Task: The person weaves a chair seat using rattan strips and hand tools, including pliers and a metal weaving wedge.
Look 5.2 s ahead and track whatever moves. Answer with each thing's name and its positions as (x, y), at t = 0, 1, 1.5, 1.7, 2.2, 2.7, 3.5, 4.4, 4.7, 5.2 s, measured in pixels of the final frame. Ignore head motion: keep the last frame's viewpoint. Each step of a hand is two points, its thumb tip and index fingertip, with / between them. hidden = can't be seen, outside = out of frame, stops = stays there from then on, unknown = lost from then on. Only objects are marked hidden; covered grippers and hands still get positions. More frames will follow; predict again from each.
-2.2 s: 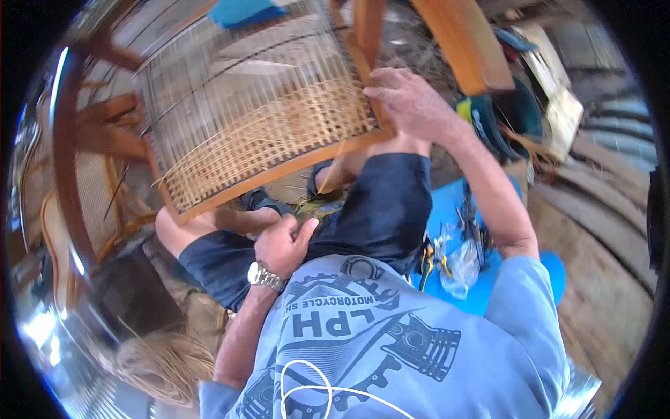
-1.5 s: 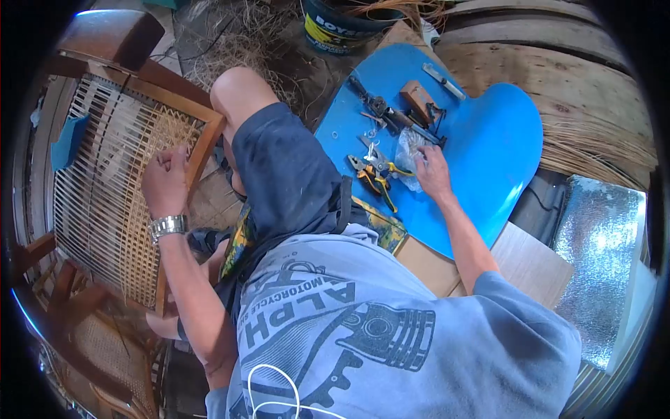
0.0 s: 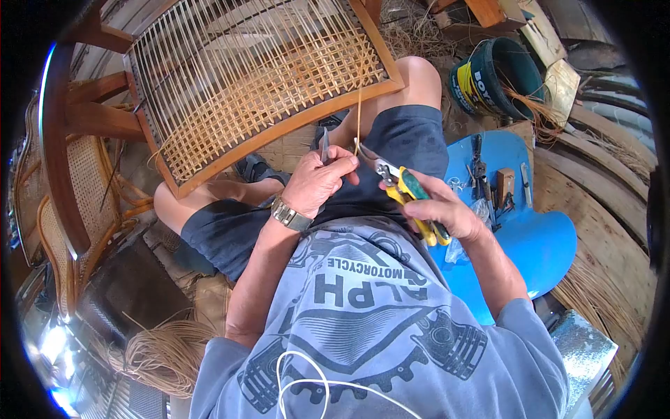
yellow and green handled cutters: (401, 189) (449, 224) (455, 222) stops
flat metal weaving wedge: (325, 145) (322, 136) (308, 138) (315, 125) (365, 91) (370, 83) hidden (304, 155) (340, 123) (355, 99)
thin rattan strip: (359, 113) (348, 103) (357, 65) (362, 48) (361, 44) (362, 43) (361, 52) (325, 117) (353, 48) (361, 55)
left hand: (356, 161)/(355, 163) (340, 135)/(336, 139) (324, 134)/(316, 139) (320, 126)/(313, 139) (367, 73)/(366, 80) (371, 64)/(372, 73) (356, 61)/(348, 76) (303, 141)/(304, 147) (342, 103)/(342, 112) (360, 84)/(359, 91)
right hand: (408, 210)/(386, 187) (448, 240)/(465, 213) (346, 112)/(340, 108) (367, 42)/(365, 40) (370, 33)/(370, 32) (364, 28)/(366, 30) (372, 40)/(366, 39) (349, 99)/(342, 90) (357, 34)/(353, 36) (366, 39)/(366, 37)

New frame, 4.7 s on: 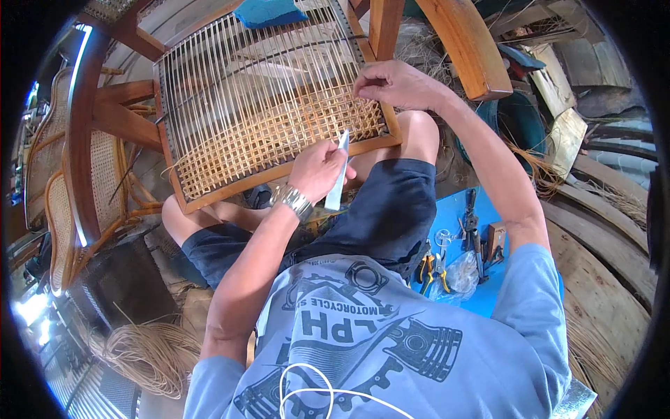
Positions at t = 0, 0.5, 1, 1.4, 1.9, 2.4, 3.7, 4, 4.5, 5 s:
flat metal weaving wedge: (338, 171) (355, 150) (366, 151) (353, 136) (337, 147) hidden (331, 150) (309, 148) (302, 183) (342, 141)
thin rattan strip: (358, 103) (367, 107) (363, 108) (368, 109) (368, 112) (362, 111) (358, 122) (350, 141) (350, 142) (354, 127)
left hand: (343, 153)/(342, 161) (361, 136)/(359, 144) (364, 126)/(373, 140) (354, 122)/(359, 141) (358, 121)/(359, 133) (349, 136)/(333, 155) (343, 147)/(347, 165) (323, 139)/(321, 142) (322, 190)/(316, 185) (360, 136)/(348, 159)
right hand: (362, 90)/(359, 90) (372, 93)/(373, 90) (369, 92)/(367, 92) (374, 96)/(369, 94) (372, 100)/(368, 97) (377, 106)/(370, 104) (376, 102)/(372, 100) (378, 102)/(373, 102) (376, 105)/(371, 102) (373, 105)/(370, 100)

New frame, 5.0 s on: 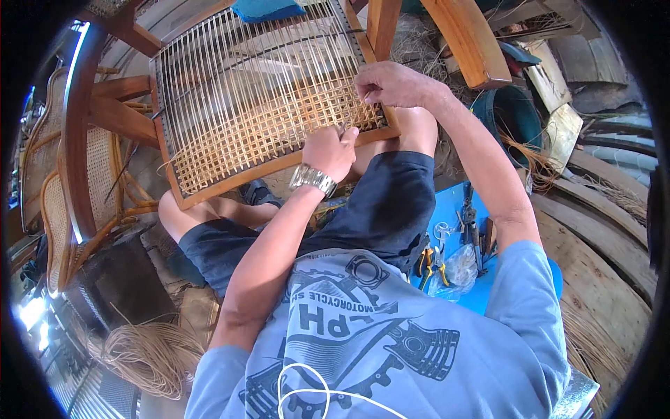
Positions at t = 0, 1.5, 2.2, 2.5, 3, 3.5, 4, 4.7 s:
flat metal weaving wedge: (341, 133) (323, 168) (321, 167) (327, 204) (348, 159) (354, 151) (369, 151) (348, 135)
thin rattan strip: (353, 118) (343, 142) (336, 150) (350, 114) (358, 110) (359, 114) (357, 107) (355, 116)
left hand: (359, 127)/(347, 150) (335, 161)/(328, 172) (335, 159)/(327, 172) (344, 185)/(341, 195) (357, 138)/(359, 148) (356, 123)/(361, 136) (360, 120)/(371, 134) (356, 118)/(349, 146)
right hand: (371, 97)/(368, 92) (386, 74)/(386, 69) (344, 150)/(330, 144) (351, 107)/(348, 107) (363, 94)/(364, 92) (355, 98)/(355, 99) (362, 89)/(361, 89) (368, 109)/(363, 106)

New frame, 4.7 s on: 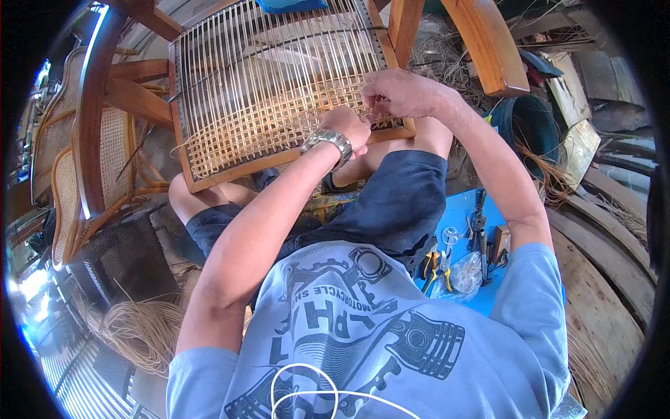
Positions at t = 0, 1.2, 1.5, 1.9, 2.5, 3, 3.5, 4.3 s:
flat metal weaving wedge: (362, 131) (348, 173) (353, 164) (370, 160) (349, 159) (297, 185) (328, 153) hidden
thin rattan strip: (371, 113) (363, 118) (365, 118) (366, 119) (365, 121) (346, 147) (346, 140) hidden
left hand: (371, 115)/(362, 142) (358, 146)/(359, 159) (362, 143)/(363, 153) (368, 130)/(370, 144) (364, 123)/(361, 147) (301, 183)/(300, 207) (338, 148)/(326, 166) (340, 156)/(326, 171)
right hand: (384, 106)/(379, 103) (357, 97)/(354, 99) (371, 109)/(372, 104) (375, 103)/(375, 101) (375, 118)/(373, 112) (369, 133)/(355, 121) (415, 118)/(412, 110) (421, 288)/(454, 277)

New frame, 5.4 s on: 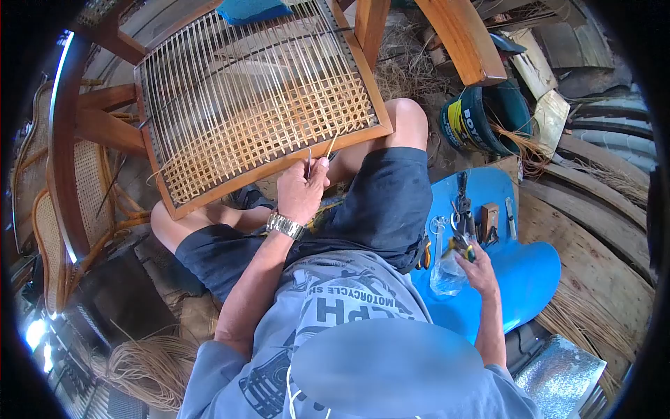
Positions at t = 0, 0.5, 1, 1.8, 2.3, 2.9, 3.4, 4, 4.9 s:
yellow and green handled cutters: (460, 242) (464, 222) (359, 193) (390, 197) (428, 225) (447, 240) stops
flat metal weaving wedge: (309, 166) (310, 162) (308, 159) (302, 175) (319, 148) (332, 138) (327, 128) (247, 190) (261, 199)
thin rattan strip: (332, 145) (331, 143) (330, 141) (335, 133) (335, 133) (340, 126) (337, 121) (333, 130) hidden
left hand: (325, 161)/(322, 173) (328, 159)/(323, 168) (325, 153)/(324, 166) (320, 182)/(313, 178) (333, 150)/(317, 144) (332, 147)/(324, 140) (329, 133)/(322, 132) (269, 181)/(262, 182) (278, 196)/(274, 197)
right hand: (456, 258)/(456, 244) (479, 230)/(455, 208) (356, 182)/(337, 194) (388, 204)/(378, 203) (440, 216)/(457, 201) (345, 140)/(339, 129) (343, 132)/(341, 126) (344, 129)/(343, 125) (336, 129)/(339, 125)

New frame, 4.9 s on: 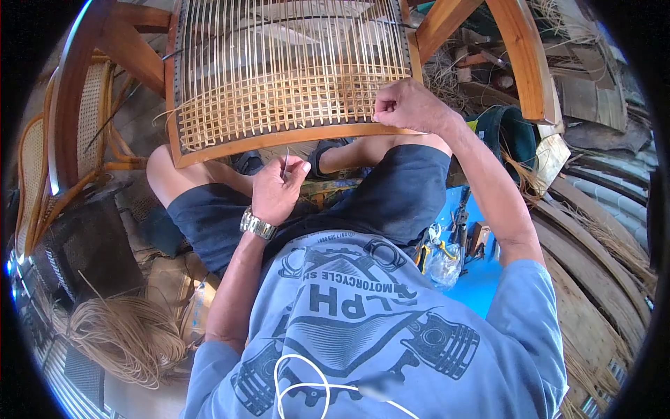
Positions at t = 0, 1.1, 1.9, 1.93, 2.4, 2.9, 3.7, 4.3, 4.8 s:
flat metal weaving wedge: (285, 166) (257, 180) (253, 174) (254, 173) (255, 175) (322, 110) (427, 37) (429, 31) (412, 45)
thin rattan strip: (162, 114) (162, 114) (162, 114) (162, 114) (162, 114) (162, 114) (172, 110) (179, 108) (178, 109)
left hand: (305, 166)/(298, 167) (280, 180)/(271, 181) (281, 178)/(277, 177) (282, 177)/(278, 176) (283, 176)/(278, 177) (285, 107)/(305, 123) (198, 99)/(191, 101) (167, 103)/(171, 112) (166, 104)/(170, 109)
right hand: (382, 116)/(384, 113) (322, 132)/(320, 126) (302, 130)/(299, 123) (302, 130)/(298, 123) (307, 167)/(313, 158) (369, 127)/(371, 114) (437, 47)/(434, 40) (448, 21)/(449, 21) (419, 40)/(418, 42)

